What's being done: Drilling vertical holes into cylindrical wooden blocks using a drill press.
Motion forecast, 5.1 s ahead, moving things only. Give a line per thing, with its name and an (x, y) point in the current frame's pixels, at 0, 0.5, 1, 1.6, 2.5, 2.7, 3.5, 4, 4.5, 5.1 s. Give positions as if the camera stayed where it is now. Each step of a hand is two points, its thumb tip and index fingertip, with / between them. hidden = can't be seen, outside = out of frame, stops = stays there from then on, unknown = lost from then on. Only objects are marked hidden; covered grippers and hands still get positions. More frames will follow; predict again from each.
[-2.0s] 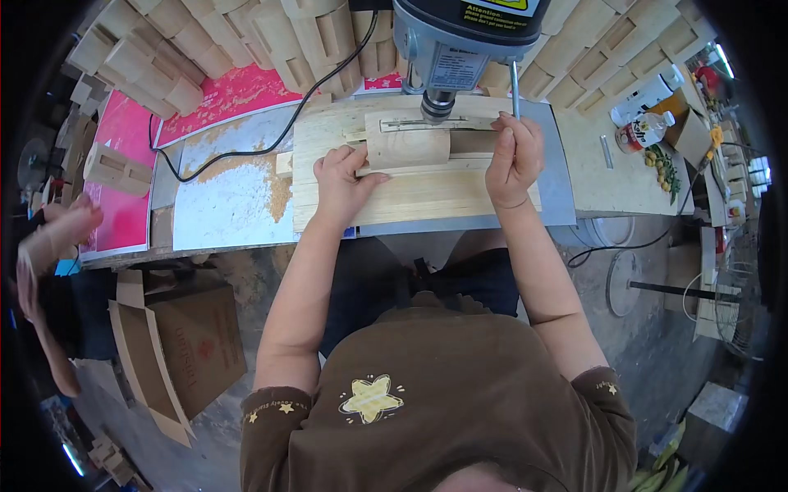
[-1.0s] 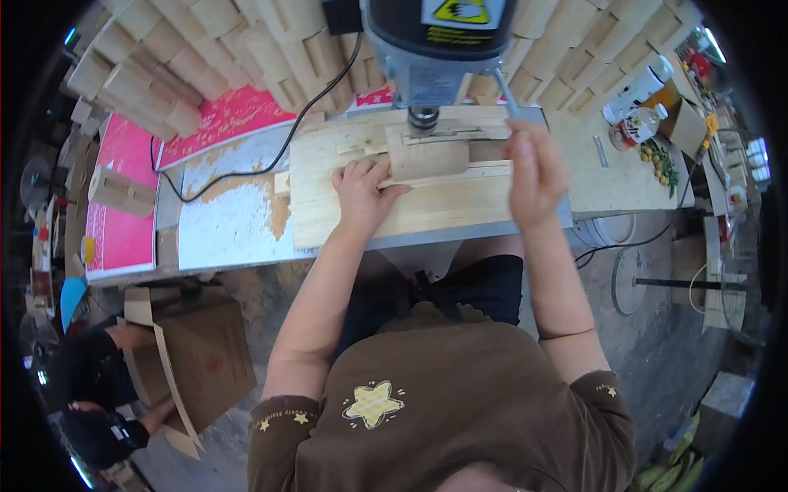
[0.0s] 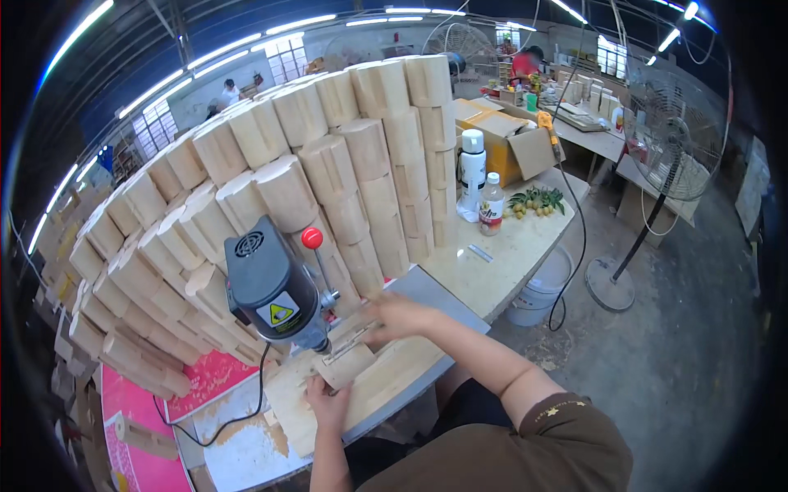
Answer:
slotted cylindrical wooden block: (343, 360) (329, 419) (302, 432) (352, 396) (340, 366) (341, 366) (341, 366) (358, 353) (353, 356) (335, 366)
wooden drilling jig with guide strip: (367, 342) (376, 387) (386, 399) (388, 377) (371, 349) (373, 347) (373, 347) (388, 334) (382, 335) (356, 354)
drill press feed lever with red knob: (316, 252) (316, 252) hidden hidden hidden hidden (372, 307) (367, 304) (361, 302) (314, 289)
left hand: (349, 385)/(335, 376) (330, 446)/(314, 442) (285, 441)/(290, 445) (325, 414)/(326, 413) (343, 401)/(321, 386) (343, 400)/(323, 386) (342, 399)/(325, 386) (358, 387)/(338, 369) (355, 390)/(335, 373) (341, 392)/(332, 381)
right hand: (360, 322)/(356, 302) (396, 367)/(389, 354) (414, 369)/(404, 356) (398, 370)/(387, 356) (360, 295)/(353, 273) (310, 199)/(311, 210) (373, 329)/(366, 327) (301, 216)/(312, 221) (365, 321)/(364, 325) (312, 291)/(328, 293)

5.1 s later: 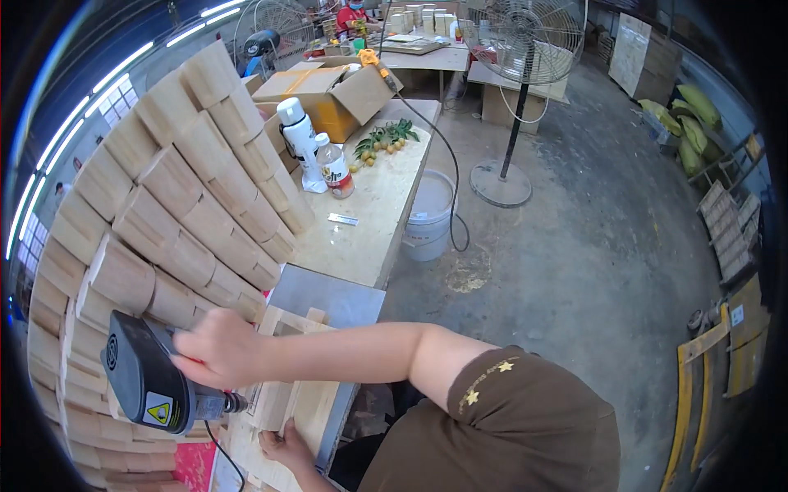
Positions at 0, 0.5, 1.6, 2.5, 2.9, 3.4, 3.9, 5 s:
slotted cylindrical wooden block: (267, 403) (262, 398) (288, 426) (267, 401) (268, 399) (268, 399) (270, 391) (271, 383)
wooden drilling jig with guide strip: (278, 381) (270, 366) (308, 387) (277, 374) (283, 368) (282, 368) (283, 360) (285, 352)
drill press feed lever with red knob: (191, 353) (162, 316) hidden hidden (173, 238) (254, 326) (176, 268) (239, 323)
left hand: (289, 424)/(274, 419) (282, 419)/(266, 414) (271, 440)/(287, 440) (294, 426)/(263, 425) (296, 428)/(266, 423) (296, 429)/(267, 424) (297, 422)/(268, 417) (299, 413)/(271, 409)
right hand: (183, 362)/(199, 355) (259, 367)/(237, 345) (312, 369)/(295, 362) (273, 359)/(253, 345) (154, 260)/(156, 251) (263, 358)/(253, 355) (164, 286)/(177, 287) (233, 335)/(231, 332)

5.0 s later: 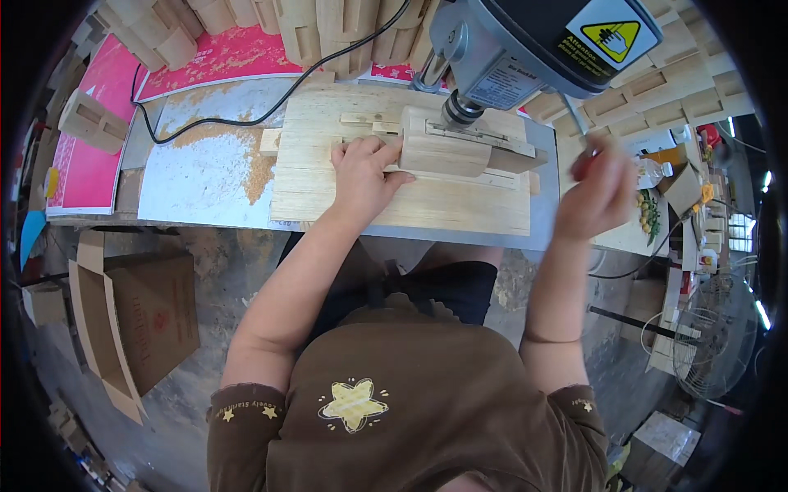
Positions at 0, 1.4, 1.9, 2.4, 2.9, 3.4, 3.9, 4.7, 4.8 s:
slotted cylindrical wooden block: (446, 141) (162, 172) (138, 159) (63, 96) stops
slotted cylindrical wooden block: outside outside outside outside outside outside (297, 132) (356, 197) (360, 191)
wooden drilling jig with guide strip: (496, 159) (417, 207) (426, 205) (434, 209) (434, 211) (427, 211) (434, 202) (448, 203) (448, 203)
left hand: (406, 180)/(403, 143) (175, 185)/(152, 176) (146, 171)/(126, 167) (66, 93)/(54, 111) unknown
right hand: (597, 139)/(587, 128) (488, 214)/(490, 192) (494, 220)/(494, 200) (497, 232)/(500, 210) (496, 234)/(500, 212) (488, 236)/(493, 211) (498, 218)/(503, 195) (495, 201)/(499, 178) (494, 200)/(498, 178)

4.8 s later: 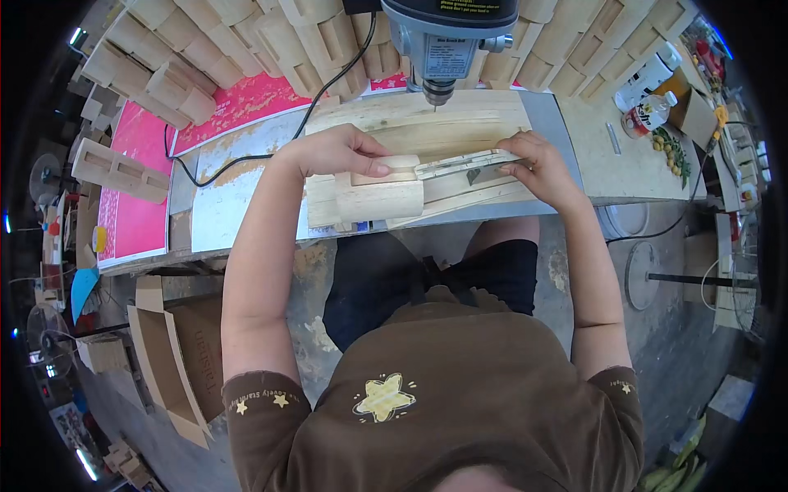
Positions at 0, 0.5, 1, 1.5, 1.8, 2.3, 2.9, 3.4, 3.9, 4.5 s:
slotted cylindrical wooden block: (379, 188) (421, 180) (432, 157) (427, 137) (425, 137) (422, 137) (442, 134) stops
wooden drilling jig with guide strip: (462, 182) (470, 183) (481, 162) (472, 136) (473, 135) (470, 135) (489, 135) stops
drill press feed lever with red knob: hidden hidden hidden hidden outside (530, 88) outside (536, 70) (522, 96) hidden
left hand: (383, 176)/(389, 159) (389, 156)/(372, 135) (418, 205)/(388, 169) (399, 180)/(386, 148) (398, 179)/(388, 150) (396, 180)/(385, 147) (411, 177)/(399, 147) (422, 175)/(412, 143) (421, 176)/(410, 146) (426, 170)/(412, 144)
right hand: (503, 169)/(500, 147) (490, 181)/(484, 155) (496, 163)/(516, 131) (511, 117)/(520, 87) outside (527, 112)/(520, 104) outside (551, 77)/(538, 84) (524, 114)/(516, 107) (501, 97)/(500, 70)

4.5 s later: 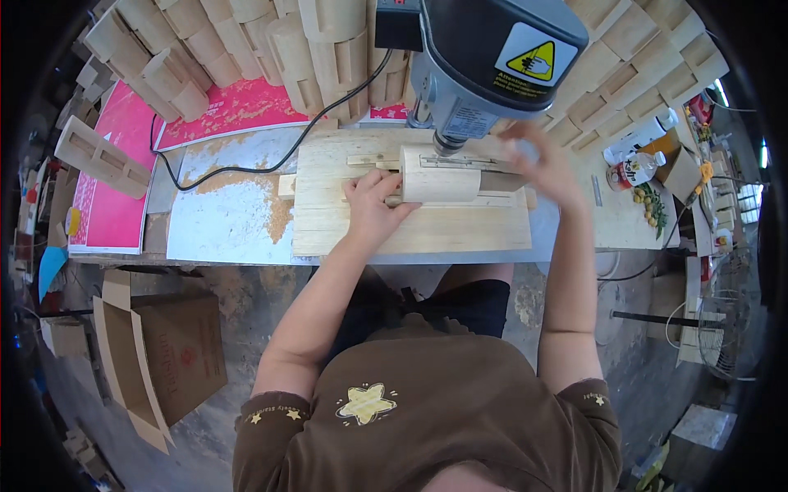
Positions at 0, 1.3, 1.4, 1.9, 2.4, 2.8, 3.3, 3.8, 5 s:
slotted cylindrical wooden block: (441, 173) (396, 227) (402, 224) (422, 214) (414, 172) (415, 173) (410, 173) (415, 174) (448, 166)
wooden drilling jig with guide strip: (486, 181) (449, 234) (451, 232) (468, 224) (461, 179) (462, 181) (458, 180) (463, 180) (487, 174)
drill press feed lever with red knob: hidden hidden hidden hidden hidden (589, 53) (527, 152) (574, 89) (565, 115)
left hand: (415, 209)/(406, 182) (360, 219)/(358, 237) (368, 220)/(365, 236) (402, 259)/(382, 217) (387, 210)/(375, 177) (391, 212)/(379, 180) (385, 212)/(374, 180) (389, 212)/(380, 181) (428, 199)/(419, 169)
right hand: (504, 151)/(507, 124) (478, 231)/(482, 207) (477, 230)/(481, 207) (477, 224)/(484, 193) (475, 174)/(503, 127) (569, 24)/(563, 25) (516, 179)/(515, 164) (573, 61)/(566, 67) (578, 114)/(573, 102)

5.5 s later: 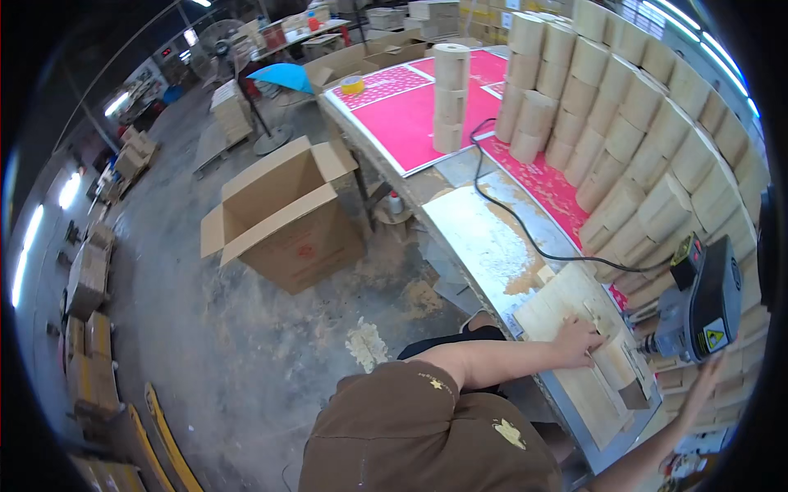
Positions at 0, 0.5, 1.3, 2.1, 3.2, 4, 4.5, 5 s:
slotted cylindrical wooden block: (618, 360) (553, 305) (568, 345) (607, 349) (595, 337) (606, 357) (591, 342) (604, 353)
wooden drilling jig with guide strip: (629, 387) (592, 359) (585, 381) (620, 376) (610, 366) (621, 384) (607, 354) (618, 379)
drill press feed lever with red knob: (714, 363) (693, 294) hidden hidden (671, 366) (718, 322) (658, 357) (653, 374)
left hand: (586, 366)/(599, 342) (532, 310)/(536, 297) (566, 326)/(552, 330) (569, 361)/(588, 328) (563, 342)/(579, 323) (574, 356)/(583, 341) (568, 351)/(576, 338) (574, 356)/(585, 339)
right hand: (708, 352)/(714, 337) (608, 384)/(620, 382) (601, 395)/(615, 385) (618, 382)/(639, 365) (665, 385)/(674, 374) (733, 309)/(725, 319) (670, 379)/(668, 382) (644, 383)/(652, 377)

